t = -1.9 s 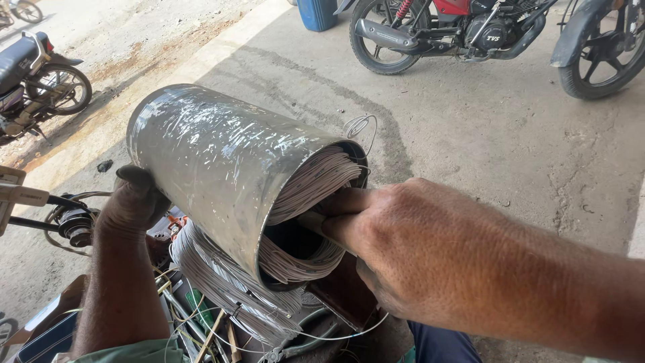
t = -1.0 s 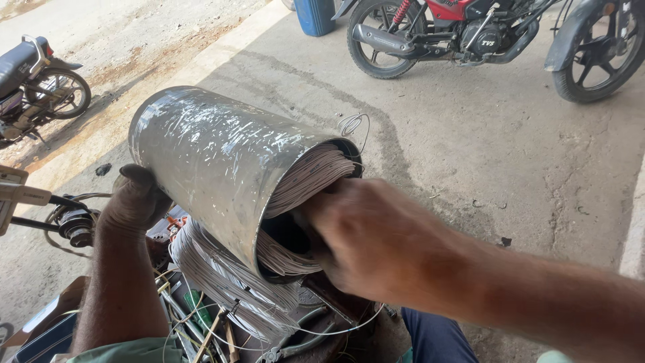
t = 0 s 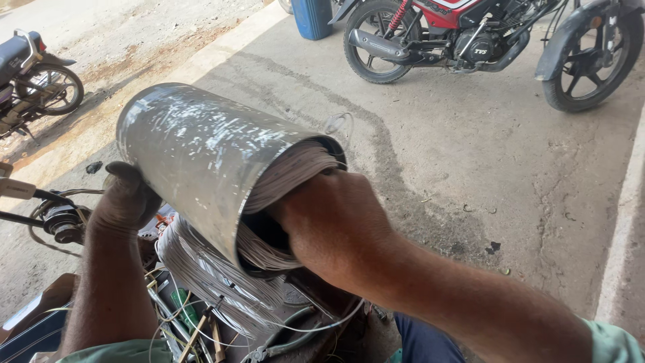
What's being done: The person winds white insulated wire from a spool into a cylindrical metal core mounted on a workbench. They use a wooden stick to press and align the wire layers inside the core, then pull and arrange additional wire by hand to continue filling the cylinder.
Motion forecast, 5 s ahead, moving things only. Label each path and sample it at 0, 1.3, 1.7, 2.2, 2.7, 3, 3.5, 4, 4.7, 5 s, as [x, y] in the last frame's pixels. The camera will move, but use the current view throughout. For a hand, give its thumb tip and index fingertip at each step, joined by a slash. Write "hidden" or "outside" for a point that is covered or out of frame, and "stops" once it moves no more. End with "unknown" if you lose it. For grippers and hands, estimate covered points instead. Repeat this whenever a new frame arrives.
scratched metal cylinder core: [230, 171] [233, 186] [233, 186] [233, 186] [234, 176] [225, 207] [238, 174] [233, 164] [222, 165] [256, 187]
rusty swivel roller stand: [322, 297] [322, 297] [322, 297] [322, 297] [305, 310] [292, 339] [304, 306] [307, 299] [304, 305] [304, 305]
left hand: [114, 169]/[182, 134] [145, 223]/[95, 181] [290, 304]/[189, 251] [268, 246]/[194, 192] [224, 237]/[195, 162] [245, 251]/[202, 163] [213, 297]/[190, 287] [241, 251]/[231, 255] [228, 242]/[218, 254] [228, 250]/[247, 233]
right hand: [284, 214]/[280, 207] [366, 224]/[367, 223] [359, 205]/[380, 164] [297, 184]/[312, 123] [304, 193]/[317, 163] [306, 224]/[342, 197] [339, 299]/[345, 287] [366, 319]/[374, 312] [372, 323]/[374, 315] [387, 302]/[387, 295]

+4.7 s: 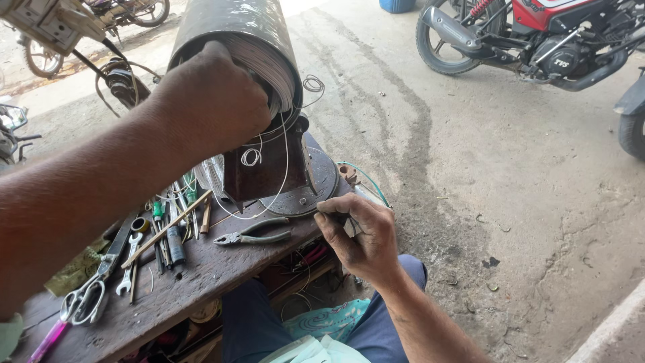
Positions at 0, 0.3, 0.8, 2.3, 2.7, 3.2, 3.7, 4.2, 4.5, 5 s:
scratched metal cylinder core: [237, 42] [250, 51] [268, 62] [257, 48] [214, 61] [254, 48] [229, 49] [218, 50] [221, 51] [194, 70]
rusty swivel roller stand: [264, 166] [264, 166] [264, 166] [271, 165] [175, 189] [264, 170] [244, 168] stops
left hand: [226, 111]/[215, 114] [217, 94]/[234, 84] [227, 86]/[238, 75] [263, 91]/[268, 84] [182, 6]/[201, 13] [173, 216]/[183, 215] [198, 253]/[200, 246] [251, 275]/[259, 271] [255, 283]/[261, 281] [248, 297]/[257, 292]
right hand: [319, 218]/[322, 212] [338, 209]/[340, 204] [336, 197]/[336, 190] [358, 185]/[356, 178] [277, 125]/[272, 112] [293, 98]/[285, 101] [299, 82]/[297, 78] [272, 79]/[283, 65] [287, 65]/[294, 60] [286, 87]/[295, 77]

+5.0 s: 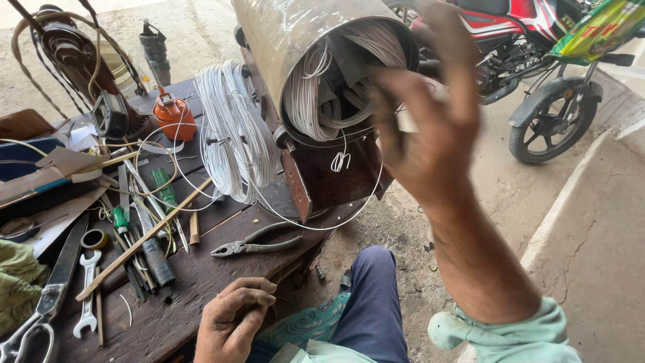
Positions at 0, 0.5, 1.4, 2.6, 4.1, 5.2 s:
coil of white wire: [226, 136] [226, 136] [226, 136] [217, 154] [302, 287] [393, 291]
left hand: [258, 313]/[270, 306] [256, 309]/[265, 302] [204, 290]/[208, 278] [206, 148]/[216, 156] [351, 323]/[325, 302] [339, 343]/[320, 300]
right hand: [376, 86]/[389, 77] [424, 119]/[441, 111] [433, 157]/[432, 151] [391, 154]/[384, 145] [341, 317]/[348, 286] [440, 245]/[431, 227]

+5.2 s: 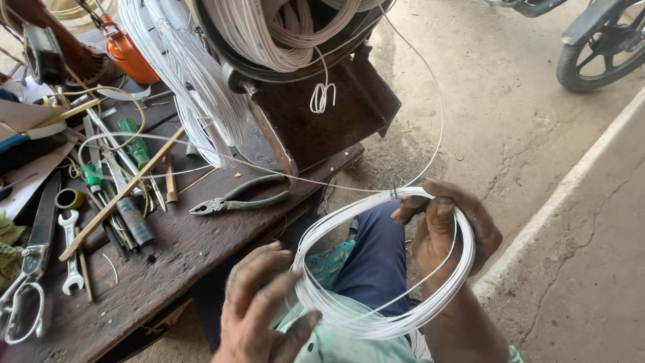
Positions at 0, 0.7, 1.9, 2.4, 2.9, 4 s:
coil of white wire: [383, 262] [418, 240] [256, 82] [267, 39] outside outside
left hand: [322, 313]/[303, 268] [367, 340]/[381, 326] unknown
right hand: [445, 208]/[437, 185] [474, 110]/[441, 113] [415, 14]/outside outside unknown

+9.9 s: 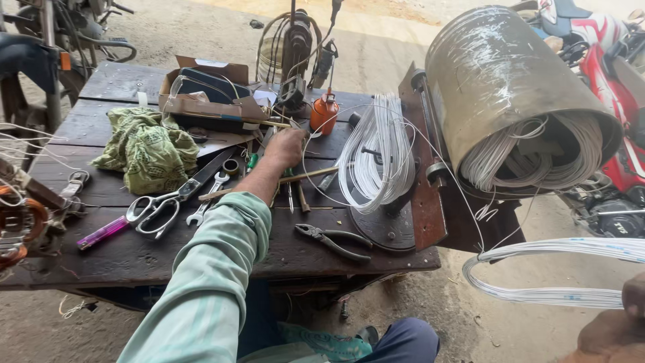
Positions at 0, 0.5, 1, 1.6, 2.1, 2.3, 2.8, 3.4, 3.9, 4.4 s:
coil of white wire: hidden [569, 270] [585, 271] [573, 268] [604, 275] [592, 276] [596, 295] [633, 286] outside outside
short tie wire piece: hidden hidden hidden hidden hidden [450, 138] outside outside outside outside
left hand: [305, 141]/[314, 130] [317, 150]/[323, 148] [311, 149]/[318, 144] [315, 140]/[318, 140] [306, 77]/[307, 69] [426, 128]/[432, 124] outside outside outside outside

